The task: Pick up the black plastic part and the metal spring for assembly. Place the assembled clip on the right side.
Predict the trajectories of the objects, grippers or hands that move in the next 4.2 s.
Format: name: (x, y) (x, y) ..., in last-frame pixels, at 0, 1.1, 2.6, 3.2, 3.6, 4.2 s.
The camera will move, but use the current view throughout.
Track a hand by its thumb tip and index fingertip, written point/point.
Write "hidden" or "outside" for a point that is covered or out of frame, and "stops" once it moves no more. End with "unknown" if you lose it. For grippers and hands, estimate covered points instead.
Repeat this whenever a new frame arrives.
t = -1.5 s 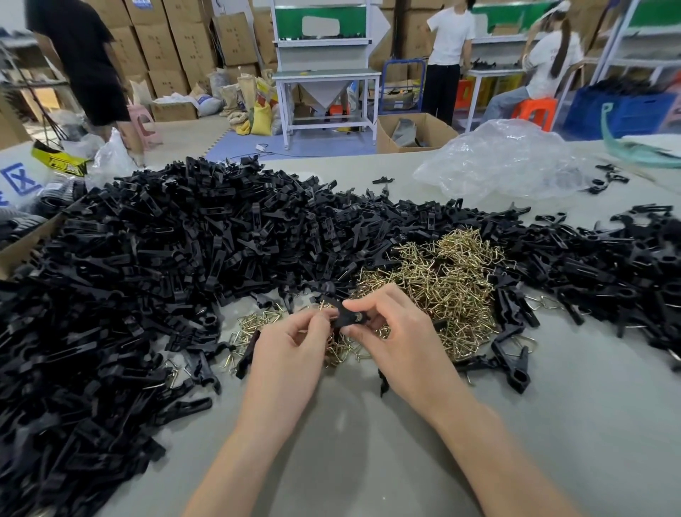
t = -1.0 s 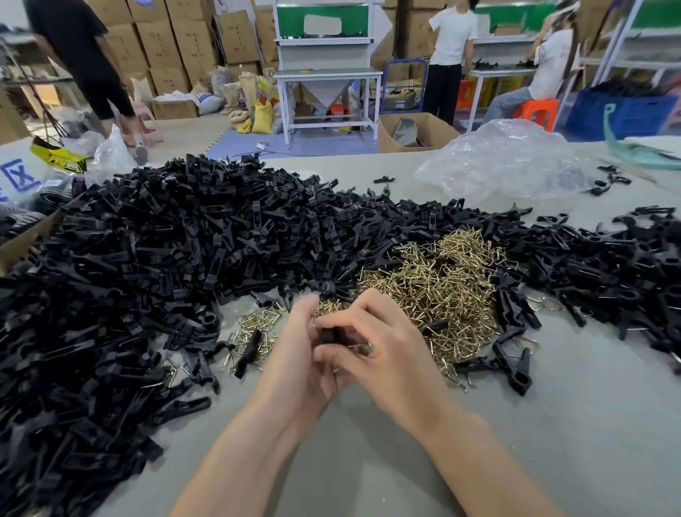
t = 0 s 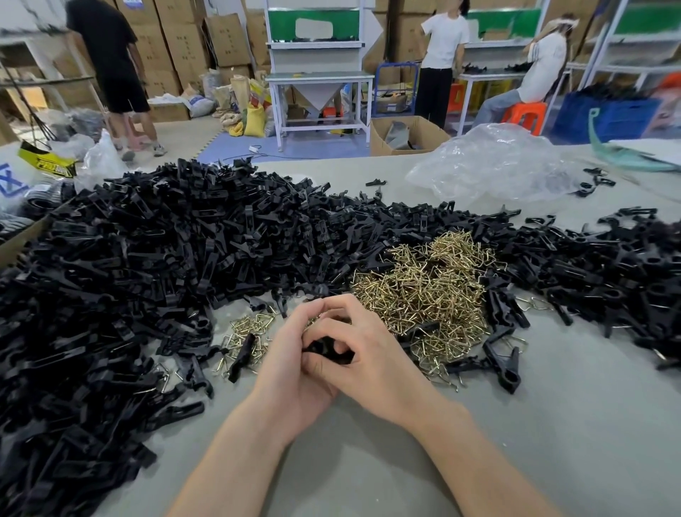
black plastic spring clip: (328, 350) (334, 322) hidden hidden hidden hidden
left hand: (334, 299)/(348, 316) (316, 307)/(336, 300) (268, 334)/(258, 316) (235, 286)/(235, 292) (231, 278)/(248, 290) (244, 281)/(274, 288)
right hand: (299, 356)/(299, 344) (338, 332)/(335, 308) (363, 301)/(352, 273) (364, 301)/(347, 274) (356, 304)/(340, 279) (283, 341)/(281, 313)

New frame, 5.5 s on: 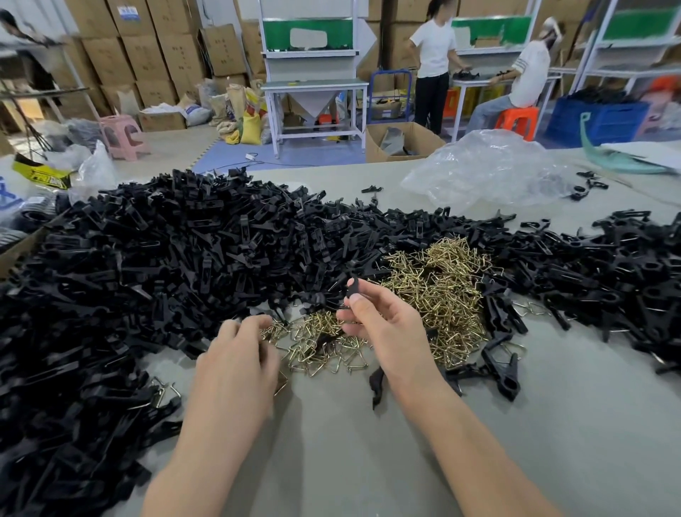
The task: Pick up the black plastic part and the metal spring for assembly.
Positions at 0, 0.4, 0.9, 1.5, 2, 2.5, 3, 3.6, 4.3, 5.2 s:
black plastic clip half: (352, 291) (351, 292) (347, 293) (336, 297) (335, 297) (332, 297) (330, 299) (334, 312) (368, 290) (347, 311)
black plastic clip half: hidden (273, 307) (285, 315) (295, 301) (314, 299) (319, 298) (321, 299) (328, 308) (362, 287) (338, 306)
left hand: (266, 343)/(269, 321) (269, 318)/(273, 290) (277, 321)/(289, 294) (298, 306)/(312, 292) (310, 310)/(309, 291) (316, 311)/(316, 294) (315, 312)/(317, 295) (316, 313)/(328, 302) (325, 350)/(325, 334) (295, 317)/(302, 315)
right hand: (351, 299)/(345, 283) (349, 300)/(344, 285) (346, 300)/(342, 284) (334, 308)/(334, 291) (333, 308)/(335, 285) (332, 310)/(333, 281) (329, 315)/(328, 285) (335, 306)/(329, 287) (374, 284)/(368, 271) (353, 299)/(343, 290)

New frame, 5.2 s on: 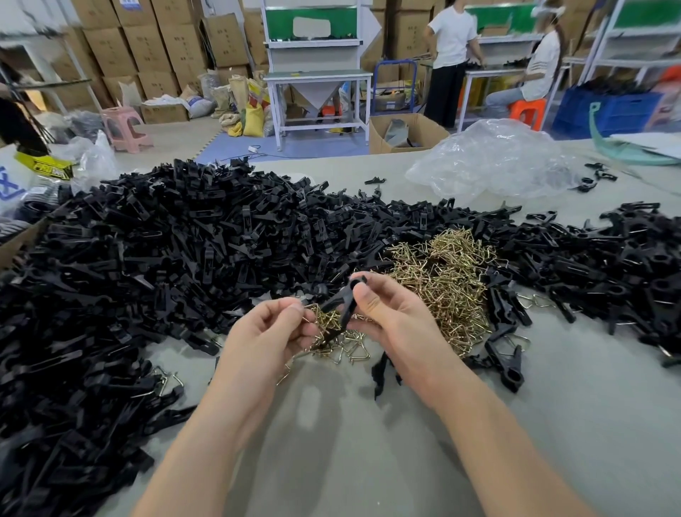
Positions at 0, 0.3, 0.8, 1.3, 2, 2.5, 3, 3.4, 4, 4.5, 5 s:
black plastic clip half: (349, 302) (346, 307) (355, 296) (356, 296) (351, 292) (341, 297) (338, 300) (323, 317) (328, 346) (322, 351) (321, 350)
black plastic clip half: (340, 296) (334, 305) (342, 293) (342, 292) (341, 285) (331, 287) (329, 290) (319, 312) (322, 340) (316, 347) (317, 346)
brass wire spring: (309, 311) (318, 309) (318, 307) (325, 311) (319, 298) (321, 302) (322, 303) (310, 311) hidden hidden hidden
left hand: (297, 307)/(304, 306) (311, 305)/(318, 303) (321, 314)/(325, 298) (320, 309)/(330, 301) (318, 300)/(325, 303) (320, 298)/(328, 301) (327, 302)/(341, 294) (314, 310)/(340, 313) (333, 324)/(356, 318) (324, 300)/(341, 316) (317, 292)/(342, 311)
right hand: (356, 289)/(346, 280) (349, 292)/(337, 286) (362, 282)/(346, 274) (359, 281)/(343, 277) (361, 285)/(352, 271) (356, 290)/(347, 273) (350, 297)/(343, 277) (321, 321)/(321, 303) (301, 344)/(294, 336) (298, 356)/(292, 347) (295, 358)/(298, 352)

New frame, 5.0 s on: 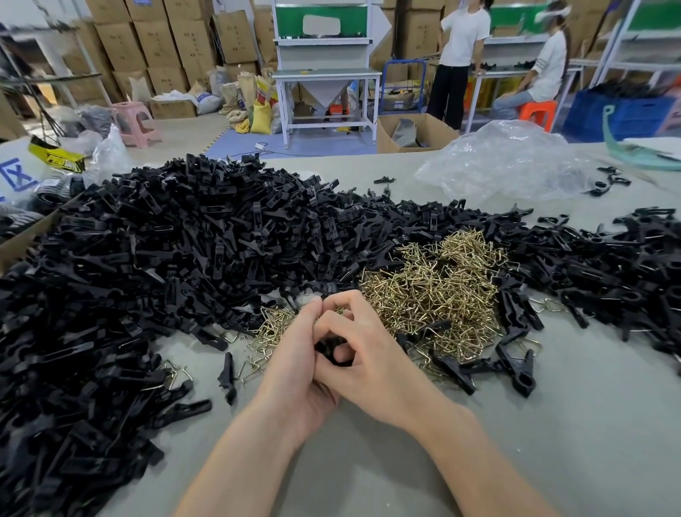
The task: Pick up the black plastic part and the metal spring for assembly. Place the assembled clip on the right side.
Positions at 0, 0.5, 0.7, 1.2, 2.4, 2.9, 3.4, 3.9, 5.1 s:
black plastic clip half: (332, 349) (326, 327) (335, 314) (345, 306) hidden hidden hidden hidden hidden
black plastic clip half: (328, 344) (322, 322) (332, 308) (341, 302) hidden hidden hidden hidden hidden
left hand: (328, 291)/(355, 310) (315, 291)/(354, 305) (325, 307)/(339, 293) (320, 290)/(343, 292) (274, 328)/(258, 310) (272, 318)/(269, 310) (263, 321)/(273, 287) (225, 333)/(235, 297) (251, 321)/(260, 310)
right hand: (306, 355)/(310, 350) (319, 321)/(316, 312) (343, 301)/(342, 293) (341, 308)/(342, 283) (352, 298)/(337, 275) (362, 300)/(345, 278) stops

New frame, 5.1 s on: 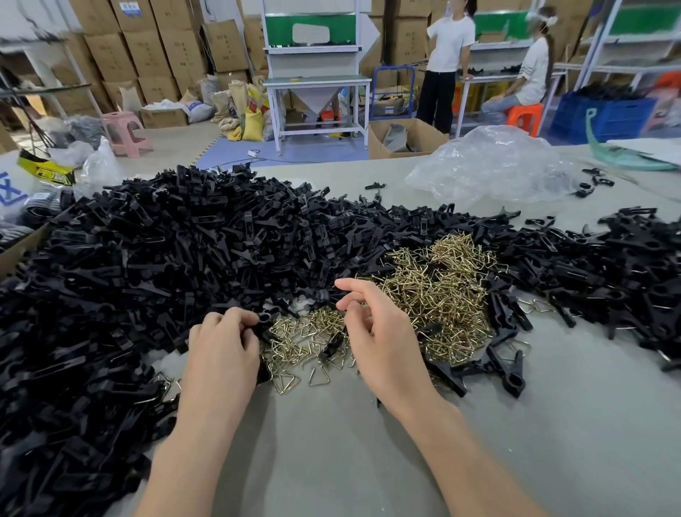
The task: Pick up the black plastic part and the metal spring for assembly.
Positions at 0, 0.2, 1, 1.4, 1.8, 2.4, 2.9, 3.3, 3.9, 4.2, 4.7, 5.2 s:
black plastic clip half: hidden hidden (293, 320) (299, 322) (316, 310) (341, 313) (343, 311) (343, 309) (343, 306) (342, 306) (345, 299) (331, 286)
black plastic clip half: hidden hidden (286, 299) (284, 302) (280, 298) (313, 321) (305, 297) (316, 295) (325, 297) (328, 301) (334, 300) (326, 284)
left hand: (244, 330)/(253, 319) (236, 312)/(245, 301) (281, 297)/(280, 279) (281, 299)/(281, 279) (281, 295)/(278, 279) (322, 306)/(331, 298) (306, 297)/(319, 290) (313, 308)/(312, 296) (317, 309)/(323, 302) (324, 313)/(327, 303) (342, 321)/(338, 302) (322, 310)/(322, 296)
right hand: (354, 307)/(336, 285) (355, 306)/(336, 286) (308, 314)/(302, 309) (317, 313)/(309, 305) (337, 301)/(330, 295) (351, 300)/(347, 280) (345, 305)/(345, 279) (345, 307)/(345, 279) (343, 303)/(346, 270) (343, 303)/(346, 271) (351, 299)/(356, 269) (328, 305)/(320, 285)

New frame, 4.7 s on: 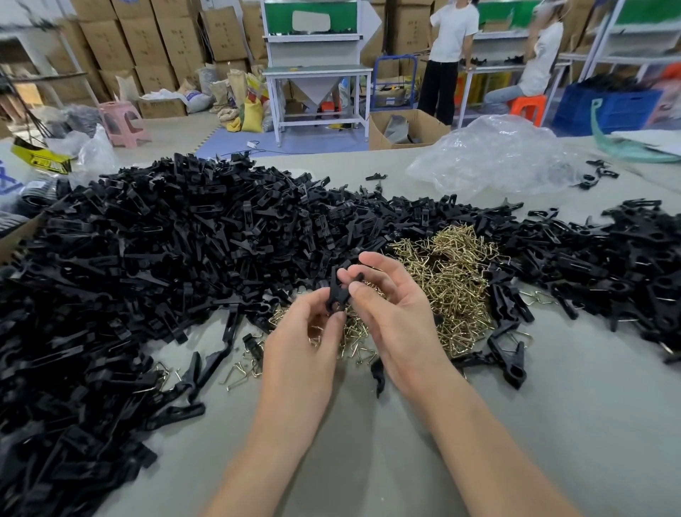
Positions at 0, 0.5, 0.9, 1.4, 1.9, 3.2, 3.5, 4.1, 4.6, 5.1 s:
black plastic clip half: (347, 289) (332, 276) (374, 255) (376, 257) (347, 279) (330, 301) (328, 303) (306, 318) (308, 335) (316, 341)
black plastic clip half: (335, 290) (327, 274) (372, 250) (375, 252) (345, 274) (322, 291) (321, 293) (301, 312) (302, 332) (310, 337)
brass wire spring: hidden hidden hidden (307, 329) (318, 297) (309, 297) (309, 299) hidden hidden hidden
left hand: (343, 311)/(340, 292) (323, 300)/(323, 286) (339, 323)/(339, 312) (317, 316)/(323, 318) (309, 301)/(312, 279) (299, 291)/(307, 297) (297, 293)/(305, 302) (281, 319)/(305, 295) (290, 285)/(325, 300) (314, 289)/(343, 298)
right hand: (352, 289)/(358, 258) (329, 295)/(321, 275) (363, 275)/(360, 264) (368, 276)/(366, 263) (340, 292)/(332, 283) (334, 307)/(321, 279) (333, 309)/(320, 281) (303, 327)/(303, 301) (284, 335)/(279, 318) (285, 347)/(280, 335)

